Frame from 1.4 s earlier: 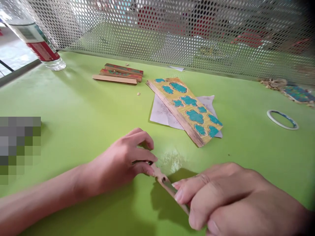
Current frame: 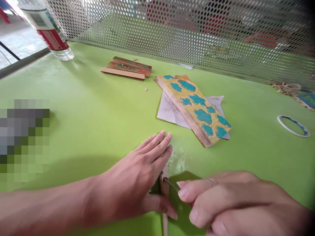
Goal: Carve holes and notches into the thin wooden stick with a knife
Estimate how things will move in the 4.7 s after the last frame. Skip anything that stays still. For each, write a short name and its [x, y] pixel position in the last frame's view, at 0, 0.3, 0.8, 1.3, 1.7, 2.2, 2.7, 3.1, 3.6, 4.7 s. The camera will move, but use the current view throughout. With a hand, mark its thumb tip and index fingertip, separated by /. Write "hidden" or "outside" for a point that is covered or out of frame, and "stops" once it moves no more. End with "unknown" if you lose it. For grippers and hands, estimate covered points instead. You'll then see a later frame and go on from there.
red-handled carving knife: [242, 200] [239, 200] [254, 215] [242, 178] [230, 178] [251, 197] [219, 167] [252, 206] outside [252, 224]
left hand: [175, 212]/[172, 147] [176, 226]/[174, 150] [175, 222]/[173, 146] [176, 223]/[175, 148] [175, 219]/[174, 147] [174, 221]/[174, 149] [175, 218]/[174, 147] [175, 218]/[172, 146] [173, 214]/[172, 146] [174, 220]/[172, 148]

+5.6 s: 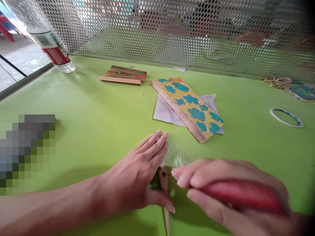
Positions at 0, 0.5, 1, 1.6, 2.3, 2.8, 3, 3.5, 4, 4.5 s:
thin carved wooden stick: [164, 179] [165, 178] [167, 167] [168, 162] [167, 162] [167, 161] [167, 161] [167, 162] [166, 161] [176, 170]
red-handled carving knife: [226, 191] [228, 191] [234, 187] [230, 160] [223, 208] [211, 155] [215, 157] [234, 193] [219, 178] [251, 148]
left hand: [174, 210]/[170, 146] [170, 194]/[167, 156] [160, 175]/[154, 184] [162, 179]/[159, 189] [161, 178]/[161, 190] [161, 177]/[159, 188] [161, 176]/[157, 186] [162, 179]/[161, 190] [163, 180]/[161, 190] [164, 176]/[158, 183]
right hand: [187, 195]/[191, 190] [194, 201]/[196, 194] [197, 193]/[199, 184] [202, 165]/[206, 157] [194, 193]/[190, 191] [186, 166]/[189, 166] [188, 160]/[190, 160] [195, 187]/[191, 186] [189, 185]/[184, 185] [226, 169]/[238, 165]

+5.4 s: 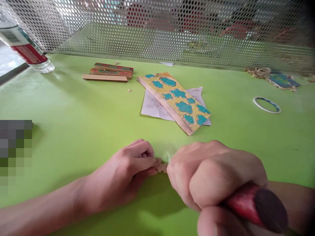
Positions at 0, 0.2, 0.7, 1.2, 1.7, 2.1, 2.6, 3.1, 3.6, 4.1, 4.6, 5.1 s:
thin carved wooden stick: [164, 168] [165, 168] [170, 169] [160, 146] [168, 170] [163, 167] [168, 168] [165, 184] [164, 186] [163, 186] [164, 169] [167, 167]
red-handled carving knife: hidden hidden [232, 132] hidden hidden hidden [211, 135] [234, 156] [200, 146] [203, 149] hidden [246, 160]
left hand: [152, 166]/[155, 178] [152, 166]/[156, 179] [151, 165]/[158, 176] [142, 153]/[154, 153] [154, 168]/[156, 172] [156, 166]/[153, 176] [153, 167]/[158, 173] [150, 164]/[151, 180] [148, 157]/[164, 176] [151, 159]/[164, 175] [152, 160]/[160, 172] [148, 161]/[153, 172]

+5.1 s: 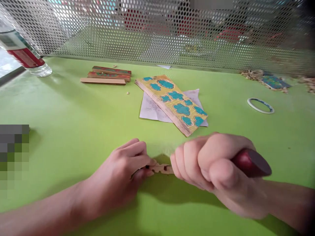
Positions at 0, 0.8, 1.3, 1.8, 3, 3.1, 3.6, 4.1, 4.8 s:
thin carved wooden stick: [166, 169] [167, 168] [167, 167] [162, 165] [151, 146] [150, 146] [150, 142] stops
red-handled carving knife: [240, 161] [242, 156] [220, 139] [230, 161] [186, 159] [176, 160] [180, 154] [175, 152] [175, 153]
left hand: [148, 163]/[152, 175] [147, 164]/[151, 176] [149, 164]/[153, 174] [147, 164]/[147, 175] [140, 152]/[139, 157] [142, 153]/[142, 152] [142, 150]/[139, 154] stops

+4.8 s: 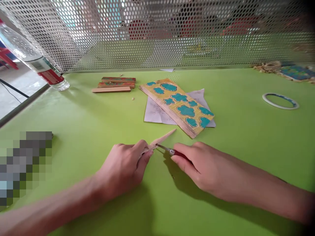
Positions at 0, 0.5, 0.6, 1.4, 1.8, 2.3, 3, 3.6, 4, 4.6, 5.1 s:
thin carved wooden stick: [154, 144] [154, 138] [154, 137] [154, 136] [159, 134] [152, 137] [152, 144] [152, 145] [154, 145] stops
red-handled carving knife: [181, 155] [180, 153] [177, 152] [192, 148] [183, 147] [179, 157] [184, 161] [183, 161] [177, 156] [174, 153] [177, 155]
left hand: [149, 151]/[145, 158] [149, 147]/[145, 153] [148, 147]/[146, 153] [149, 141]/[142, 143] [153, 145]/[153, 140] [164, 150]/[160, 161] [149, 151]/[138, 164] [149, 149]/[138, 164] [149, 151]/[137, 164] [148, 149]/[140, 159] [147, 148]/[141, 158]
right hand: [176, 158]/[185, 170] [175, 152]/[183, 163] [176, 154]/[181, 163] [180, 148]/[183, 153] [170, 151]/[184, 162] [164, 160]/[167, 173] [177, 158]/[171, 156] [183, 166]/[178, 160] [177, 160]/[176, 162] [174, 154]/[184, 167] [176, 158]/[182, 168]

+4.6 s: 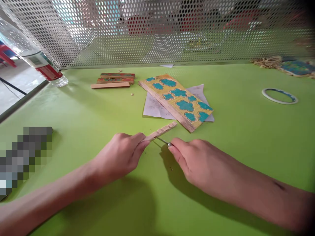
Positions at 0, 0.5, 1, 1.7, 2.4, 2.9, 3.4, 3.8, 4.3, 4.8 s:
thin carved wooden stick: [153, 136] [152, 137] [153, 135] [152, 134] [152, 135] [146, 123] [148, 136] [150, 137] [154, 139] [154, 138]
red-handled carving knife: [172, 146] [175, 148] [173, 143] [171, 143] [170, 142] [182, 139] [177, 146] [172, 148] [168, 153] [172, 148]
left hand: [147, 142]/[139, 152] [146, 142]/[140, 152] [148, 140]/[138, 151] [147, 138]/[138, 149] [148, 139]/[138, 149] [139, 134]/[138, 137] [142, 139]/[133, 151] [143, 141]/[128, 153] [148, 146]/[138, 157] [147, 146]/[139, 156]
right hand: [172, 147]/[182, 160] [174, 151]/[180, 161] [173, 140]/[186, 156] [173, 141]/[184, 156] [171, 145]/[180, 156] [176, 139]/[194, 155] [176, 148]/[180, 154] [173, 150]/[178, 158] [191, 157]/[178, 160] [173, 150]/[180, 162]

